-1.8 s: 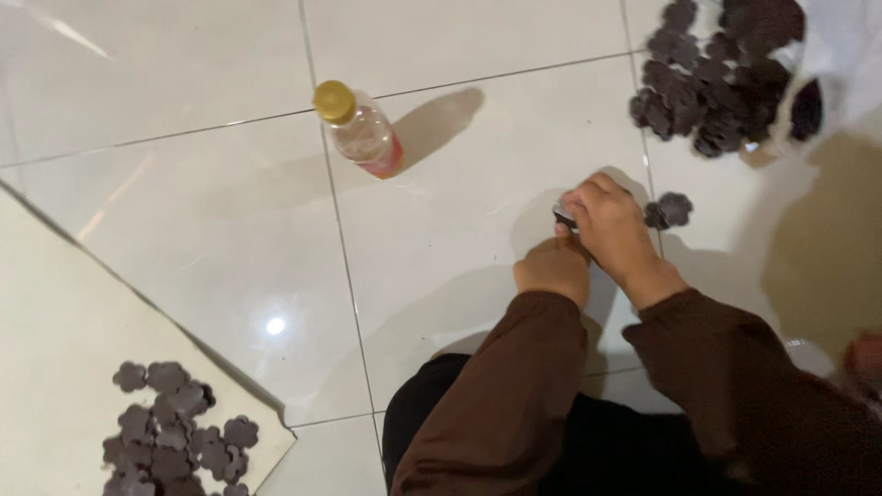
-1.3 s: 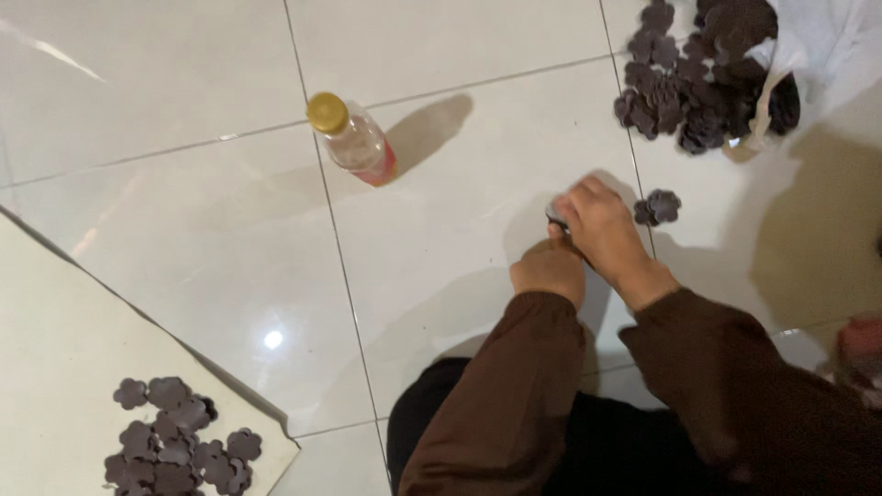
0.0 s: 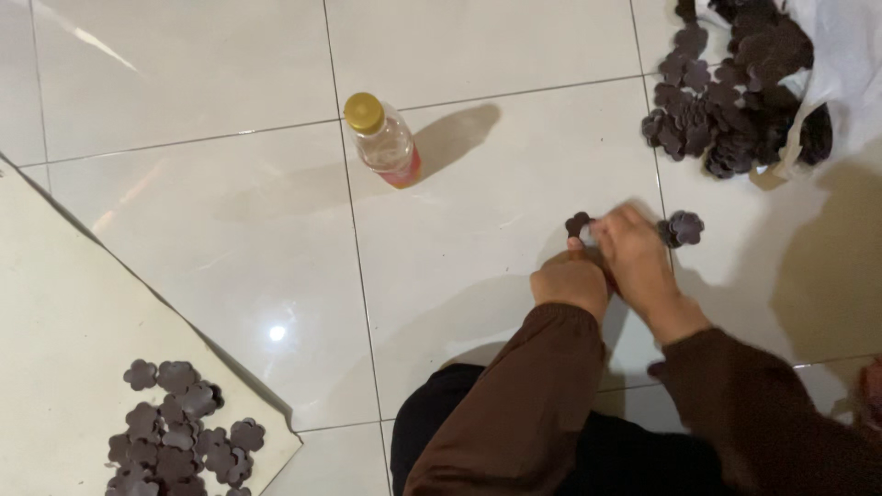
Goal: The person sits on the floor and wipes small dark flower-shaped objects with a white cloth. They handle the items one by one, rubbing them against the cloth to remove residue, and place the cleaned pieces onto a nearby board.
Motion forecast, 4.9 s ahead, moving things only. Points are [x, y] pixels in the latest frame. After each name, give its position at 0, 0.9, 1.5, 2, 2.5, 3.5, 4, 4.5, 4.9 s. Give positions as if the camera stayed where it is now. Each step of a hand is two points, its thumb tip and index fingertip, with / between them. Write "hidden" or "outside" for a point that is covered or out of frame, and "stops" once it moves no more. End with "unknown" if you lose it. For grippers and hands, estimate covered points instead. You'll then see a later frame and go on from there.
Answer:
small white cloth: [590, 233] [821, 252] hidden hidden [788, 214] [607, 247] [608, 253] [615, 245] [620, 243]
dark flower-shaped piece: [579, 226] [580, 222] [306, 310] hidden hidden hidden hidden hidden hidden
dark flower-shaped piece: [652, 291] [652, 291] [652, 291] [652, 291] [636, 271] [601, 249] [606, 253] stops
left hand: [582, 274]/[570, 246] [582, 232]/[580, 205] [318, 305]/[297, 294] [350, 312]/[313, 290] [618, 275]/[612, 246] [577, 300]/[586, 257] [590, 316]/[598, 264] [597, 319]/[601, 269] [607, 323]/[604, 271]
right hand: [594, 226]/[597, 229] [826, 262]/[797, 249] unknown

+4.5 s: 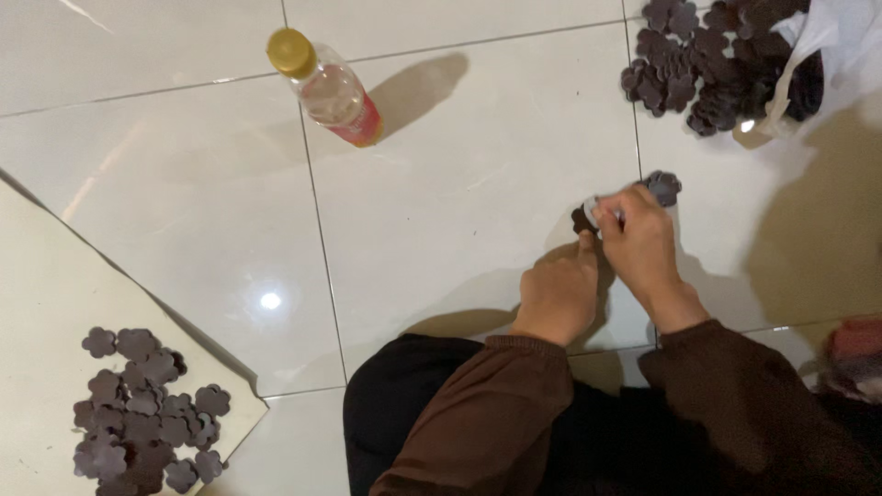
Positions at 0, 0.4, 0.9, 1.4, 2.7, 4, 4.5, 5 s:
left hand: [574, 286]/[580, 235] [584, 290]/[583, 237] [587, 294]/[585, 236] [595, 296]/[585, 234] [609, 296]/[585, 237] [605, 298]/[582, 234] [606, 307]/[582, 236] [606, 307]/[581, 234]
right hand: [601, 211]/[606, 211] [609, 206]/[611, 207] [587, 211]/[591, 206] [594, 212]/[602, 210] [605, 210]/[607, 202] [603, 203]/[605, 200] [591, 202]/[593, 196] [586, 200]/[592, 197]

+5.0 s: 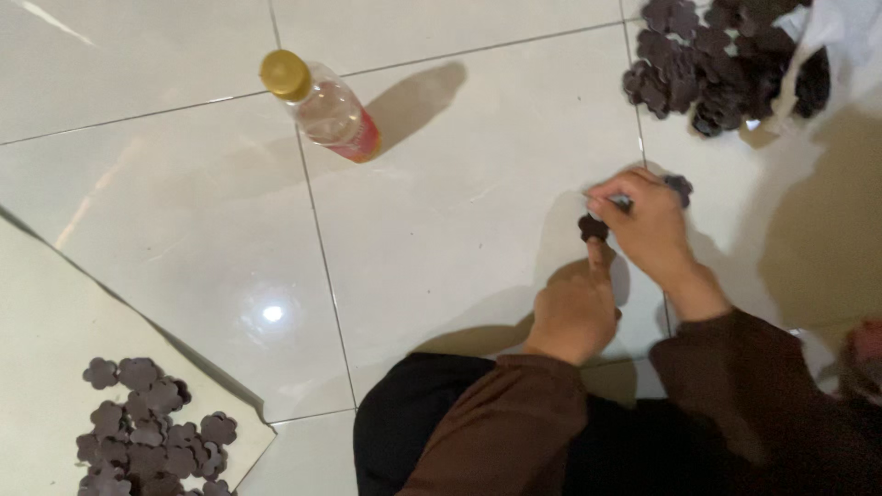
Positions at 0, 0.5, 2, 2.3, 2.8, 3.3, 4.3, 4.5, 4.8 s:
small white cloth: [595, 197] [620, 188] [584, 208] [581, 188] [577, 215] [589, 210] [599, 207] [598, 192] [596, 197]
dark flower-shaped piece: [593, 227] [595, 223] [570, 220] [580, 218] stops
left hand: [615, 311]/[586, 237] [623, 305]/[588, 238] [584, 277]/[565, 220] [584, 271]/[566, 210] [591, 272]/[569, 212] [593, 269]/[568, 212] [588, 264]/[567, 208] [599, 276]/[574, 226] [590, 270]/[571, 215]
right hand: [590, 203]/[596, 201] [617, 183]/[619, 174] [578, 212]/[581, 207] [580, 197]/[581, 191] [587, 200]/[583, 201] [593, 211]/[594, 205] [605, 201]/[607, 203] [602, 195]/[609, 198] [600, 194]/[605, 198]

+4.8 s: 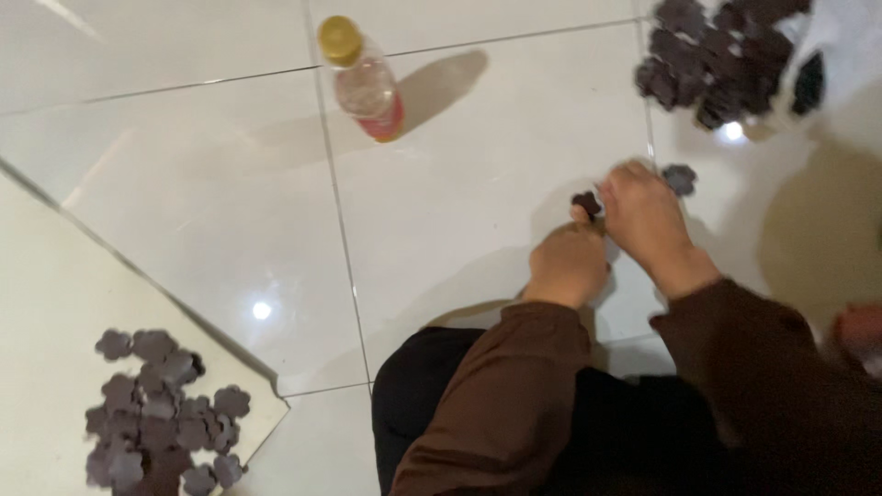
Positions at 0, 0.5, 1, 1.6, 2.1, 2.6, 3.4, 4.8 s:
small white cloth: [601, 190] [590, 183] [581, 190] [614, 184] [648, 213] [635, 210] [608, 201] [611, 193]
dark flower-shaped piece: [586, 205] [587, 205] [583, 207] [588, 205] [585, 200] [588, 210] [594, 226] [594, 226]
left hand: [594, 260]/[575, 207] [594, 266]/[569, 208] [598, 265]/[568, 206] [602, 257]/[572, 214] [607, 193]/[600, 200] [626, 220]/[623, 212] [608, 200]/[608, 188] [609, 206]/[603, 199]
right hand: [605, 186]/[609, 191] [600, 181]/[598, 183] [595, 189]/[590, 184] [621, 191]/[603, 179] [658, 223]/[646, 207] [640, 212]/[644, 205] [613, 223]/[612, 207] [629, 200]/[624, 181]

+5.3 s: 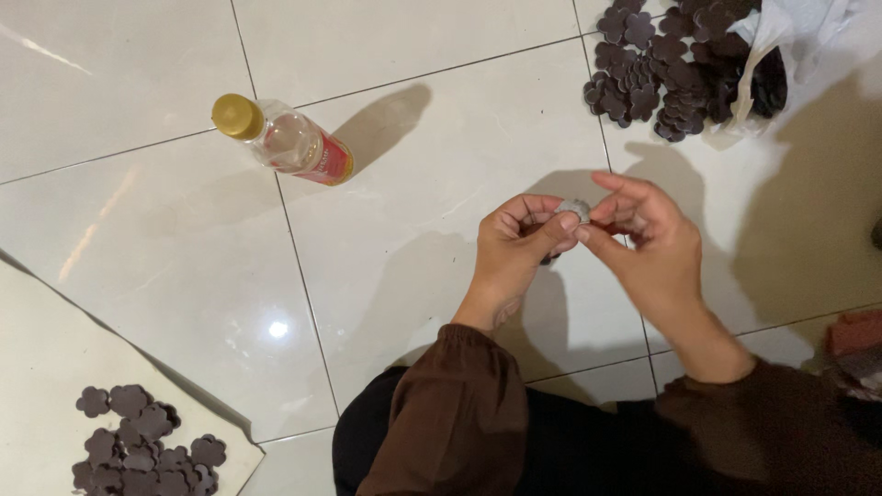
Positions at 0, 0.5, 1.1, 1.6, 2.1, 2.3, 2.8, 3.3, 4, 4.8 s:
small white cloth: [573, 212] [579, 214] [574, 216] [587, 223] [568, 208] [571, 215] [573, 218] [577, 208] [550, 231] [551, 230]
left hand: [569, 215]/[567, 208] [567, 216]/[565, 212] [563, 213]/[565, 205] [557, 267]/[575, 204] [570, 223]/[566, 226] [581, 225]/[575, 225] [570, 220]/[569, 221] [577, 221]/[568, 204] [558, 314]/[555, 251] [568, 303]/[571, 286]
right hand: [580, 230]/[596, 180] [578, 226]/[580, 207] [587, 233]/[578, 198] [581, 231]/[587, 224] [581, 228]/[573, 209] [588, 232]/[583, 215] [584, 228]/[583, 218] [591, 216]/[587, 205] [554, 236]/[552, 224] [562, 231]/[553, 222]

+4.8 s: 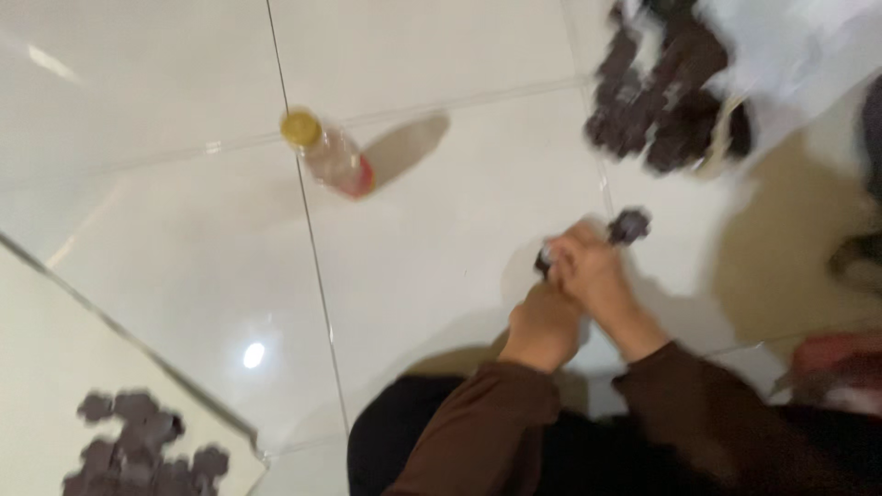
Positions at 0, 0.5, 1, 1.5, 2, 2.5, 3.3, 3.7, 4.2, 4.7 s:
small white cloth: [549, 254] [546, 237] [549, 237] [552, 243] [556, 249] [560, 250] [562, 257] [559, 253] [565, 229] [571, 244]
left hand: [564, 323]/[566, 307] [569, 317]/[553, 281] [573, 312]/[556, 281] [570, 332]/[557, 292] [580, 332]/[556, 267] [582, 331]/[559, 267] [591, 317]/[567, 271] [594, 324]/[565, 262] [598, 326]/[561, 261] [616, 333]/[567, 266]
right hand: [559, 254]/[551, 246] [554, 237]/[550, 231] [556, 244]/[552, 230] [553, 256]/[546, 242] [563, 248]/[555, 239] [566, 250]/[564, 251] [569, 249]/[565, 248] [566, 249]/[564, 249] [567, 236]/[567, 238] [575, 244]/[571, 236]

